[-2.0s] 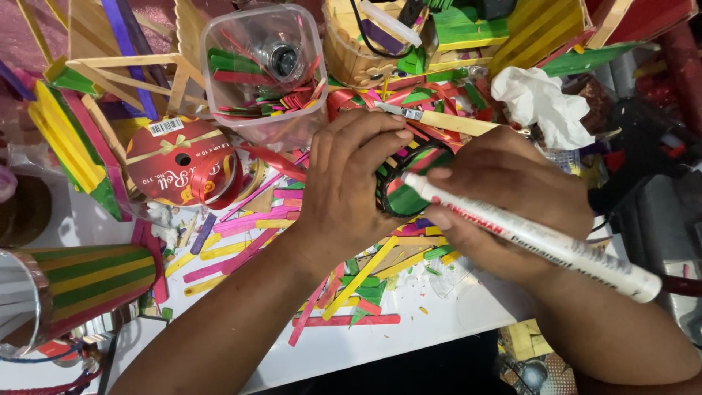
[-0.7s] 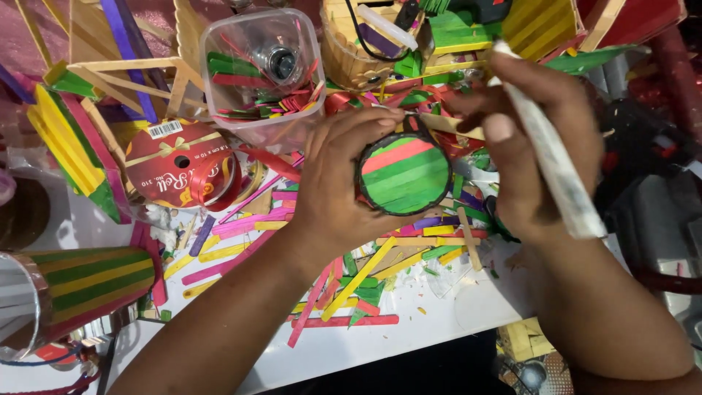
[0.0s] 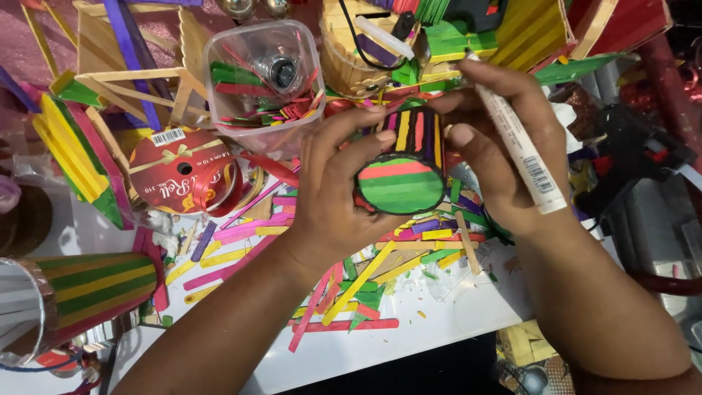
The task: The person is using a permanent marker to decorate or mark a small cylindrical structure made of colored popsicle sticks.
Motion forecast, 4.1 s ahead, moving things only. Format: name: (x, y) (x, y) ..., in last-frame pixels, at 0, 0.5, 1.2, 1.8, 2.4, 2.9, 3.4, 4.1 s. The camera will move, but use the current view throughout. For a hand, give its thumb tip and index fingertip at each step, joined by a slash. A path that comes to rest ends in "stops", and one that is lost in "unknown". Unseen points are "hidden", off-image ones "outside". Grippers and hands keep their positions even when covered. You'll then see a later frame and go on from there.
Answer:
small cup of colored popsicle sticks: (403, 160) (417, 152) (400, 167) (403, 188) (379, 172) (375, 178) stops
white permanent marker: (516, 134) (532, 147) (523, 166) (509, 184) (584, 157) (579, 190) (571, 196) (568, 204)
left hand: (428, 195)/(387, 135) (421, 216)/(374, 118) (424, 208)/(376, 124) (433, 221)/(390, 134) (412, 224)/(363, 119) (406, 221)/(360, 125) (412, 209)/(365, 123) (415, 196)/(365, 123)
right hand: (457, 130)/(465, 71) (471, 142)/(493, 96) (456, 189)/(485, 108) (447, 187)/(451, 134) (548, 151)/(509, 100) (485, 185)/(483, 154) (475, 186)/(475, 157) (468, 189)/(464, 168)

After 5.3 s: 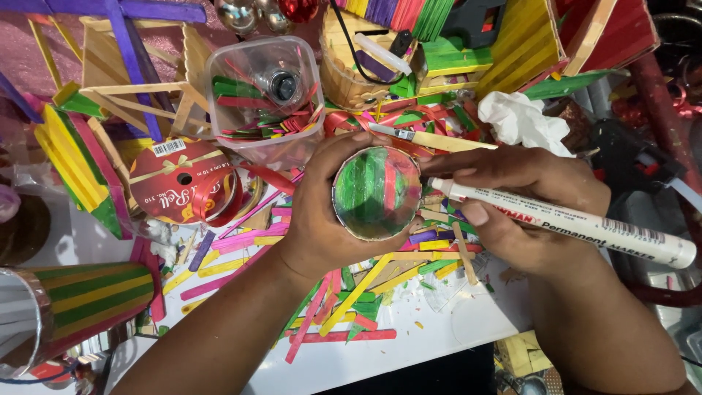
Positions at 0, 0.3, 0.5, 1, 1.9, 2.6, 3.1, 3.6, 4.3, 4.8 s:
left hand: (413, 216)/(364, 140) (415, 205)/(364, 140) (410, 219)/(363, 141) (412, 215)/(365, 140) (414, 217)/(366, 141) (412, 219)/(372, 142) (411, 235)/(371, 141) (411, 224)/(371, 142) (411, 235)/(370, 144) (413, 228)/(371, 142)
right hand: (463, 203)/(460, 179) (466, 204)/(458, 181) (466, 204)/(459, 187) (469, 200)/(460, 186) (465, 205)/(457, 188) (479, 194)/(478, 167) (473, 199)/(468, 172) (474, 201)/(470, 172) (473, 204)/(464, 179) (472, 204)/(463, 188)

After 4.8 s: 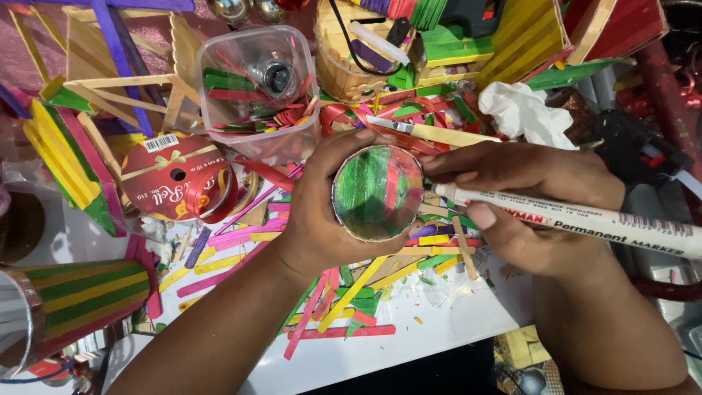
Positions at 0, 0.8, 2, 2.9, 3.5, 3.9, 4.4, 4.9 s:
right hand: (472, 200)/(462, 183) (469, 203)/(462, 185) (468, 207)/(462, 195) (467, 214)/(463, 199) (468, 205)/(461, 194) (472, 201)/(467, 186) (463, 212)/(459, 199) (470, 204)/(464, 192)

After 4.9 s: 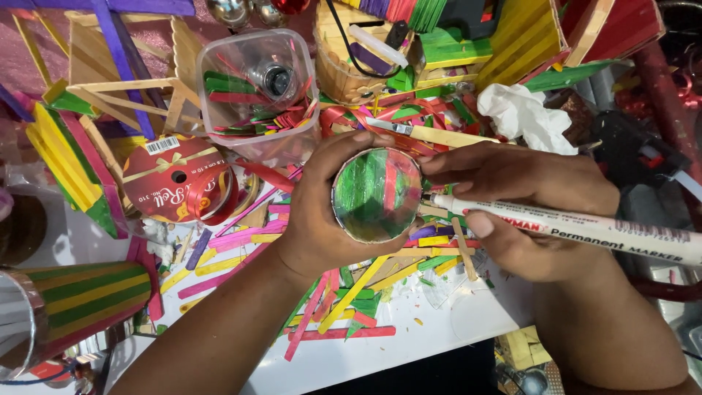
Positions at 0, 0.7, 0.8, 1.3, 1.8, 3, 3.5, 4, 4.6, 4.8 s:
small cup of colored popsicle sticks: (376, 194) (376, 194) (375, 193) (375, 193) (375, 193) (373, 192) (369, 182) (367, 179) stops
white permanent marker: (566, 224) (564, 233) (564, 232) (564, 231) (565, 230) (563, 236) (565, 234) (558, 243) stops
left hand: (412, 233)/(364, 139) (411, 227)/(363, 138) (412, 227)/(363, 138) (411, 224)/(359, 138) (410, 228)/(361, 139) (408, 232)/(356, 136) (407, 229)/(350, 129) (406, 228)/(347, 125) stops
right hand: (468, 205)/(463, 193) (465, 221)/(458, 203) (467, 220)/(460, 203) (460, 222)/(452, 203) (466, 217)/(457, 202) (464, 231)/(455, 206) (466, 225)/(458, 199) (455, 235)/(453, 211) (455, 234)/(450, 206) (453, 235)/(453, 211)

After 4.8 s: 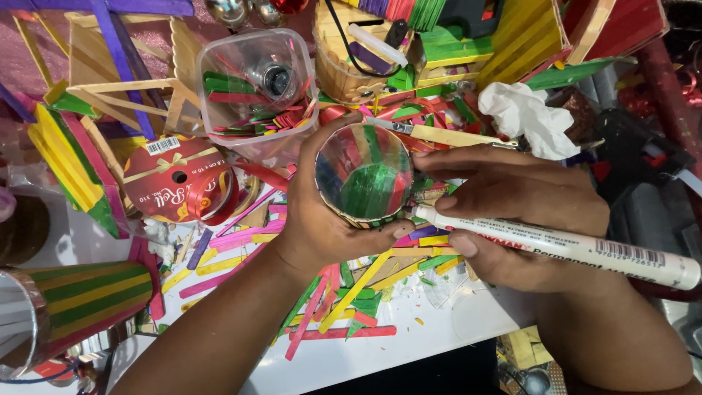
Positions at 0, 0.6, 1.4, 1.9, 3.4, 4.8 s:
right hand: (452, 236)/(452, 211) (455, 234)/(448, 205) (449, 229)/(441, 203) (449, 230)/(440, 202) (458, 223)/(445, 190) (459, 222)/(449, 195)

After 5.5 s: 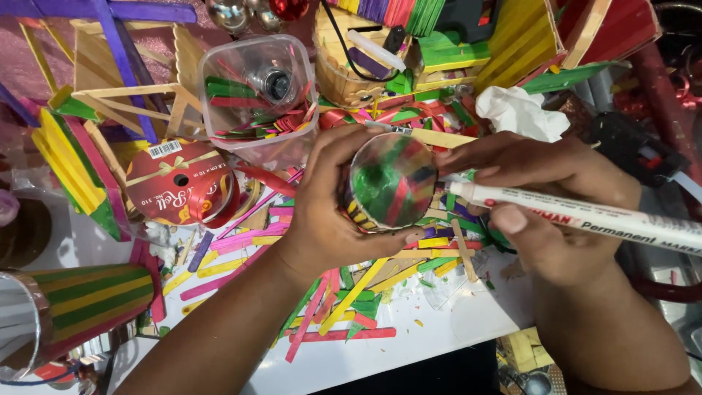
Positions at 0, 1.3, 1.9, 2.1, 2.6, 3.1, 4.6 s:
small cup of colored popsicle sticks: (389, 182) (386, 174) (380, 156) (382, 162) stops
white permanent marker: (575, 212) (540, 227) (543, 226) (548, 230) (542, 222) stops
left hand: (417, 237)/(372, 135) (359, 190)/(367, 136) (370, 184)/(358, 116) (379, 185)/(357, 108) stops
right hand: (498, 210)/(491, 179) (454, 233)/(454, 195) (472, 225)/(459, 179) (458, 221)/(457, 185) (443, 203)/(439, 183) stops

